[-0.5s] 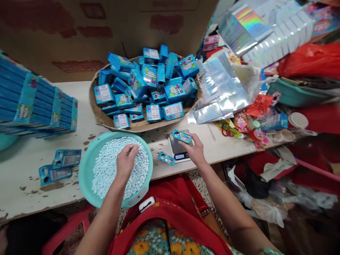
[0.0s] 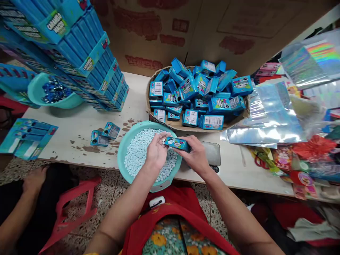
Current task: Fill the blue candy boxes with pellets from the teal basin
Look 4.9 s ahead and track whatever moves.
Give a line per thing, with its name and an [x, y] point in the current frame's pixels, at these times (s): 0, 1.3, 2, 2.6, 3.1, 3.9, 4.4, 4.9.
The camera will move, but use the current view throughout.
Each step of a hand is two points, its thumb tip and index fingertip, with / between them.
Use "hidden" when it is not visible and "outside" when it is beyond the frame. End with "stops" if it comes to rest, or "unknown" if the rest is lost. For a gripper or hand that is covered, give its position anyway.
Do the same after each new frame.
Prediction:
blue candy box: [176, 144] [90, 136] [90, 136] [90, 136] [90, 136] [90, 136] [90, 136] hidden
blue candy box: hidden [216, 152] [217, 152] [217, 152] [209, 151] [171, 145] [120, 113] [116, 122]
right hand: [174, 148]/[177, 139] [217, 152]/[223, 147] [240, 175]/[235, 174] [235, 169]/[233, 167] [209, 152]/[213, 145] [164, 150]/[168, 141] [195, 113]/[199, 110] [185, 116]/[195, 108]

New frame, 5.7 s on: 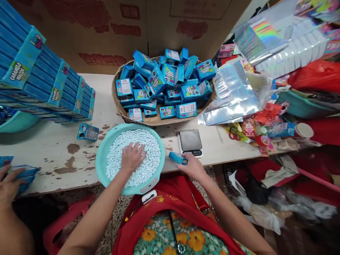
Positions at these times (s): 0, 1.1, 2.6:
blue candy box: [177, 159] [182, 155] [144, 159]
left hand: [144, 153]/[145, 145] [127, 145]/[130, 150] [115, 147]/[124, 150]
right hand: [179, 165]/[181, 158] [181, 158]/[186, 150] [138, 169]/[139, 159]

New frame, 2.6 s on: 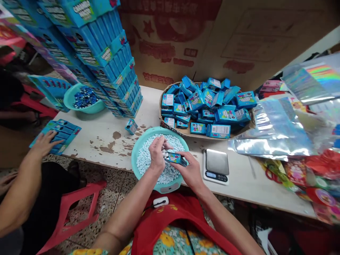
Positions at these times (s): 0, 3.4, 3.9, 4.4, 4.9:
blue candy box: [174, 158] [185, 154] [178, 156] stops
left hand: [165, 137]/[168, 142] [144, 158]/[150, 156] [160, 141]/[162, 145] [161, 133]/[163, 140] [162, 131]/[165, 139]
right hand: [173, 162]/[175, 154] [185, 159]/[185, 150] [179, 162]/[179, 154] [178, 157]/[178, 149] [175, 156]/[176, 149]

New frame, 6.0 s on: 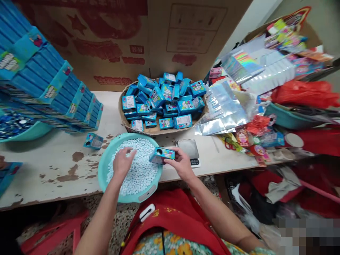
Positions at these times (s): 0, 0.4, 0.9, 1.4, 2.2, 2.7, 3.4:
blue candy box: [163, 155] [194, 145] [193, 146] [193, 146] [192, 145] [174, 155] [197, 144]
left hand: [132, 148]/[130, 150] [141, 154]/[138, 152] [151, 159]/[146, 157] [150, 157]/[147, 158] [145, 144]/[149, 153] [162, 138]/[169, 146] [164, 108]/[154, 100]
right hand: [165, 160]/[168, 151] [197, 147]/[199, 142] [214, 148]/[213, 147] [214, 146]/[213, 146] [193, 148]/[193, 142] [174, 158]/[174, 150] [198, 145]/[200, 139]

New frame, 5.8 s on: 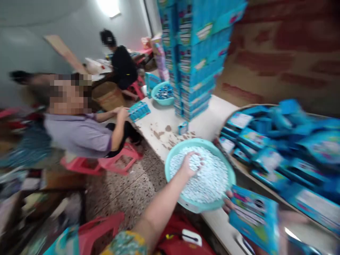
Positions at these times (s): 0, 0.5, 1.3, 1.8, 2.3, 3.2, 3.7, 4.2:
blue candy box: [254, 216] [223, 173] [220, 169] [221, 168] [223, 165] [226, 172] [220, 169] [220, 166]
left hand: [196, 152]/[199, 154] [211, 143]/[210, 148] [211, 139]/[211, 147] [215, 139]/[215, 146] [220, 139]/[222, 144] [206, 148]/[202, 152] [211, 139]/[208, 144] [212, 136]/[211, 144]
right hand: [263, 197]/[234, 188] [215, 173]/[222, 168] [213, 169]/[219, 163] [216, 170]/[221, 164] [216, 166]/[223, 161] [223, 175]/[229, 170] [215, 170]/[220, 164] [214, 168]/[220, 163]

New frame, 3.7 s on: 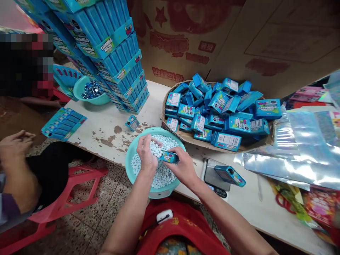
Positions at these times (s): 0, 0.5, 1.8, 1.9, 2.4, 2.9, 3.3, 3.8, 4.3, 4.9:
blue candy box: [168, 157] [167, 155] [198, 176] [212, 190] [261, 217] [268, 212] [274, 216] [285, 222] [278, 211] [277, 216]
left hand: [150, 135]/[151, 140] [149, 131]/[152, 139] [168, 141]/[165, 146] [171, 151]/[168, 149] [195, 153]/[192, 149] [174, 155]/[168, 155] [238, 172]/[235, 172] [242, 170]/[246, 171] [173, 156]/[170, 153] [241, 177]/[252, 170]
right hand: [166, 160]/[167, 153] [163, 159]/[166, 152] [195, 184]/[201, 173] [210, 198]/[215, 186] [259, 223]/[264, 217] [267, 218]/[270, 212] [273, 220]/[276, 215] [285, 225]/[287, 221] [277, 215]/[282, 211] [275, 219]/[280, 215]

